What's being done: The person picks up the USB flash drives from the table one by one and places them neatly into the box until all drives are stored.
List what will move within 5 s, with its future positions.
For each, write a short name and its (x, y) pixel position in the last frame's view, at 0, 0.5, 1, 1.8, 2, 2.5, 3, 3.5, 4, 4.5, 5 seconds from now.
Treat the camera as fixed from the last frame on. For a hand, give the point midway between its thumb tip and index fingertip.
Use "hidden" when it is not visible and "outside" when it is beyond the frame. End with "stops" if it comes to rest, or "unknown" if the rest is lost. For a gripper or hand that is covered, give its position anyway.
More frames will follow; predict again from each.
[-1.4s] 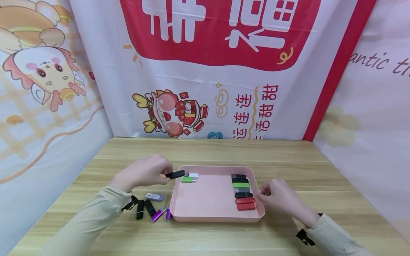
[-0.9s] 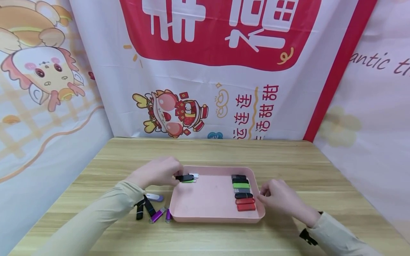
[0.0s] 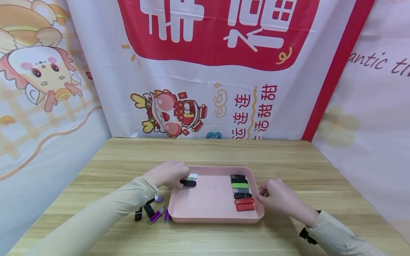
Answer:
left hand: (177, 182) (177, 183) (176, 184) (171, 175) (162, 178) (151, 188) (146, 194) (144, 195) stops

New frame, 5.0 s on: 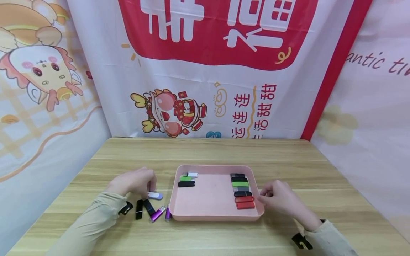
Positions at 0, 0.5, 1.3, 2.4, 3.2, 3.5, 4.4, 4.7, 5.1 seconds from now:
white and lavender USB flash drive: (154, 196) (155, 194) (157, 190) (159, 186) (165, 179) (170, 175) (187, 181) (188, 183) (187, 186)
left hand: (144, 195) (144, 194) (144, 191) (149, 187) (156, 183) (161, 180) (177, 183) (179, 185) (182, 188)

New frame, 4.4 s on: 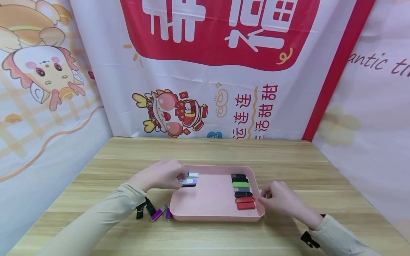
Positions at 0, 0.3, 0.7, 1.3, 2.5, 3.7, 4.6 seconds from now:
left hand: (178, 183) (179, 185) (183, 188) (178, 187) (180, 185) (154, 187) (151, 194)

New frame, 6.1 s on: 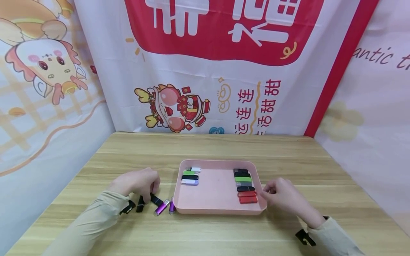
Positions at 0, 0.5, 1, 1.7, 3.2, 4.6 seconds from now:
black capped USB flash drive: (156, 200) (156, 199) (157, 198) (157, 190) (175, 170) (191, 185)
left hand: (146, 196) (146, 197) (147, 197) (143, 190) (167, 176) (182, 183)

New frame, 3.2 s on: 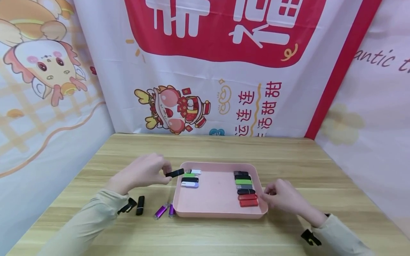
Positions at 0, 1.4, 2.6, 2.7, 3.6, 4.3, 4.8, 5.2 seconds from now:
black capped USB flash drive: (175, 173) (191, 187) stops
left hand: (167, 178) (182, 185) (181, 188) (181, 188) (167, 177) (155, 197) (158, 203) (159, 205)

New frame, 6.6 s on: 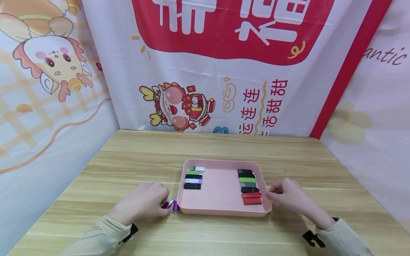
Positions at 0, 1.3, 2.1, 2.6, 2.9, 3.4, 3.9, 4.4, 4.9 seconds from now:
purple metallic USB flash drive: (167, 205) (166, 204) (165, 204) (164, 203) (163, 201) (164, 197) (163, 191) (167, 184) (175, 177)
left hand: (163, 205) (159, 205) (158, 206) (157, 205) (157, 203) (158, 197) (157, 192) (160, 186) (170, 180)

